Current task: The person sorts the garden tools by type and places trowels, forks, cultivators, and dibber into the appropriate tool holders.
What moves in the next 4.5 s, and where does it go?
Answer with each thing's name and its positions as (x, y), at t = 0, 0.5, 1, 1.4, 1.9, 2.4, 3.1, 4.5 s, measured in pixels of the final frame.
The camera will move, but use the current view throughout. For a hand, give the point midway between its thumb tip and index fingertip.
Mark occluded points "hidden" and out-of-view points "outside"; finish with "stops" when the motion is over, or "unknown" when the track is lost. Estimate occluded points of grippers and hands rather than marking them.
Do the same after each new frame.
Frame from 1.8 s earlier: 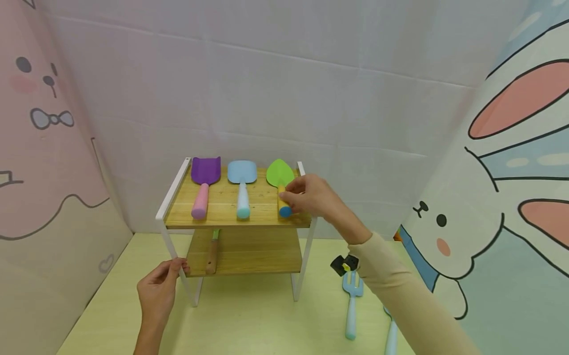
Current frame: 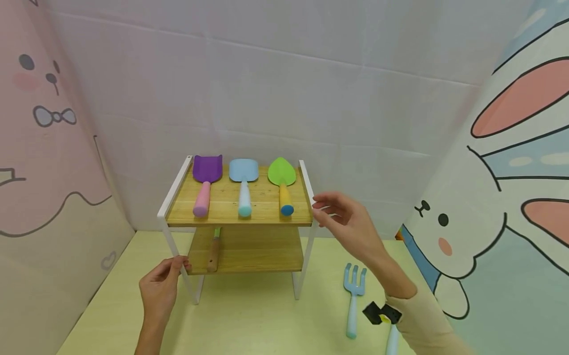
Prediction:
right hand: (312, 207) (318, 230) (325, 248) (328, 257) (336, 265) (342, 274) (349, 286) (350, 305)

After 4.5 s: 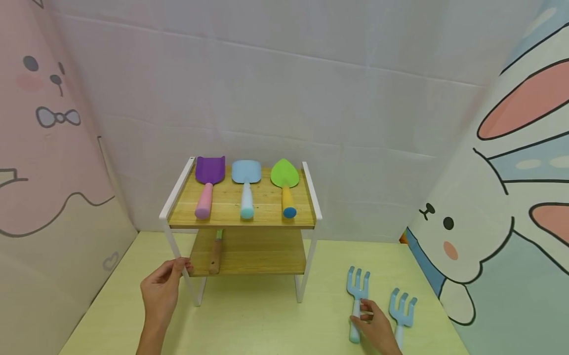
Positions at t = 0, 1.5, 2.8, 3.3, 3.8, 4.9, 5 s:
light blue garden hand rake: (357, 303) (357, 304) (352, 310) (347, 314) (337, 317) (302, 317) (300, 316)
right hand: (353, 309) (353, 312) (347, 319) (342, 323) (334, 327) (303, 330) (300, 328)

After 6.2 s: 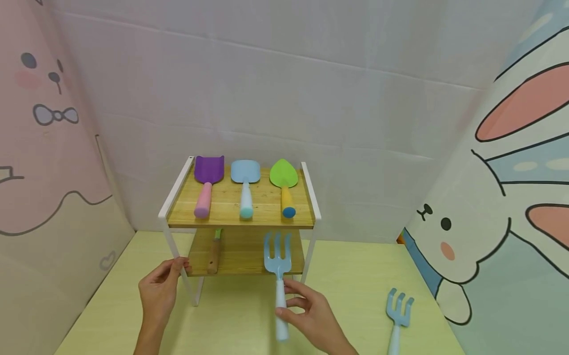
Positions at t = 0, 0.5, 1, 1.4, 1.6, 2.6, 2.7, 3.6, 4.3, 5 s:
light blue garden hand rake: (280, 283) (277, 270) (274, 261) (269, 256) (267, 254) (255, 248) (255, 248) (252, 245) stops
right hand: (277, 296) (274, 280) (272, 268) (266, 262) (264, 259) (252, 251) (251, 251) (246, 251) (248, 250) (255, 249)

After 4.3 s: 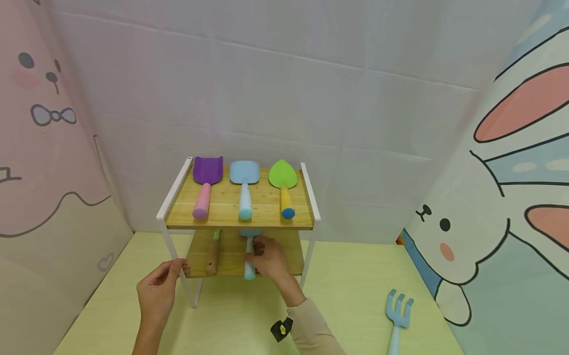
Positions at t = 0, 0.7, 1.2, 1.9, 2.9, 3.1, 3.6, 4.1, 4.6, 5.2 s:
right hand: (247, 251) (254, 250) (257, 253) (262, 262) (285, 279) (290, 282) (305, 289) (317, 292) (332, 296) (353, 304)

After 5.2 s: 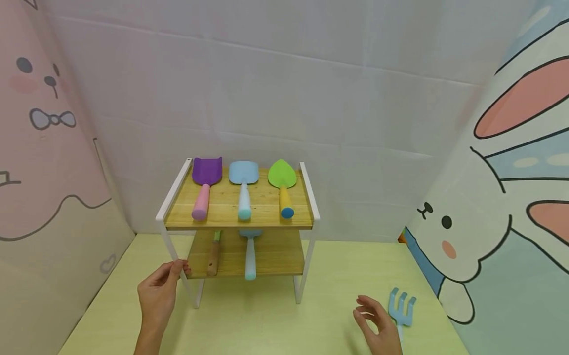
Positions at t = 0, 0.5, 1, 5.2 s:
right hand: (354, 304) (372, 309) (390, 319) unknown

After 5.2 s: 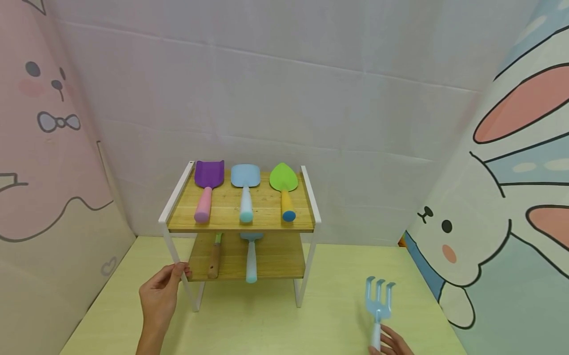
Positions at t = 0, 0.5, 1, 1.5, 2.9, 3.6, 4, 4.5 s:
light blue garden hand rake: hidden (365, 320) (353, 318) (342, 313) (300, 311) (288, 295) (285, 282) (285, 271)

